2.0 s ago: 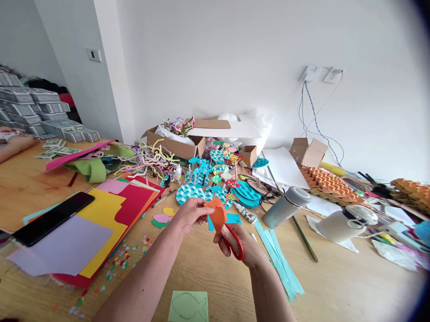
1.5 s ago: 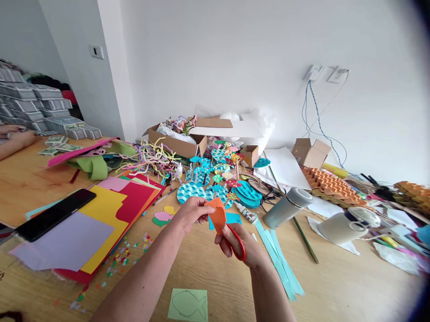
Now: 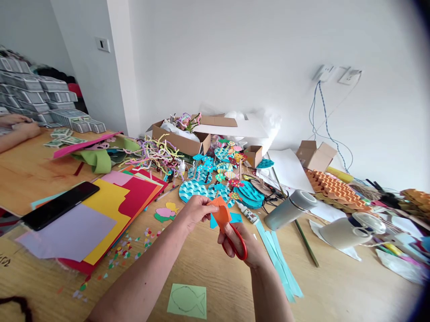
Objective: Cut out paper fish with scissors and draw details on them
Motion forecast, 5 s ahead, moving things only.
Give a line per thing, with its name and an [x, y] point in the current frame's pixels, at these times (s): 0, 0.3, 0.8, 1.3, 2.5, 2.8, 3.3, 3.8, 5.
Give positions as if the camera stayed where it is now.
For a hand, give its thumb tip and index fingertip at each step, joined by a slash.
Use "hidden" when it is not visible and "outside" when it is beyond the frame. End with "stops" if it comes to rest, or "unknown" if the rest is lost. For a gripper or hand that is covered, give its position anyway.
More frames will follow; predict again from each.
right hand: [224, 222]/[219, 244] [225, 221]/[219, 243] [224, 220]/[219, 243] [224, 224]/[218, 240] [216, 232]/[221, 241] [222, 228]/[219, 239] [217, 231]/[223, 242] [218, 231]/[223, 243] [217, 239]/[220, 243]

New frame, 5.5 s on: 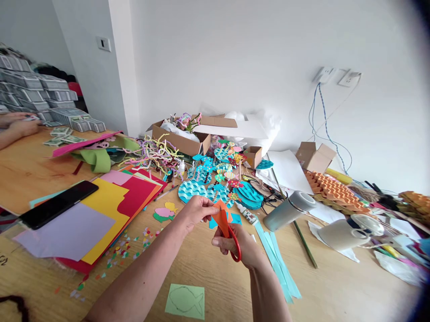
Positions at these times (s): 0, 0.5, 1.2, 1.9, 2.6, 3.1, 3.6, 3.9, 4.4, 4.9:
right hand: [211, 241]/[218, 243] [210, 237]/[220, 243] [220, 227]/[219, 240] [222, 227]/[219, 241] [220, 227]/[219, 241] [219, 227]/[220, 240] [218, 227]/[220, 240] [218, 229]/[221, 241] [213, 242]/[217, 243] [212, 240]/[221, 242]

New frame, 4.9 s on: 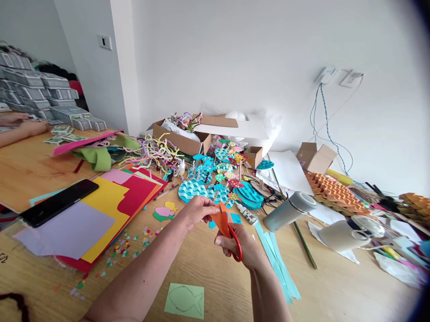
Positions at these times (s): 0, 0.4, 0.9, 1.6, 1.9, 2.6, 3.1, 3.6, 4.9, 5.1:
right hand: [212, 240]/[221, 242] [213, 238]/[220, 242] [214, 243]/[220, 244] [220, 234]/[223, 244] [223, 234]/[222, 243] [214, 252]/[219, 244] [213, 241]/[223, 244] [213, 241]/[223, 245] [216, 241]/[222, 244] [219, 241]/[225, 246]

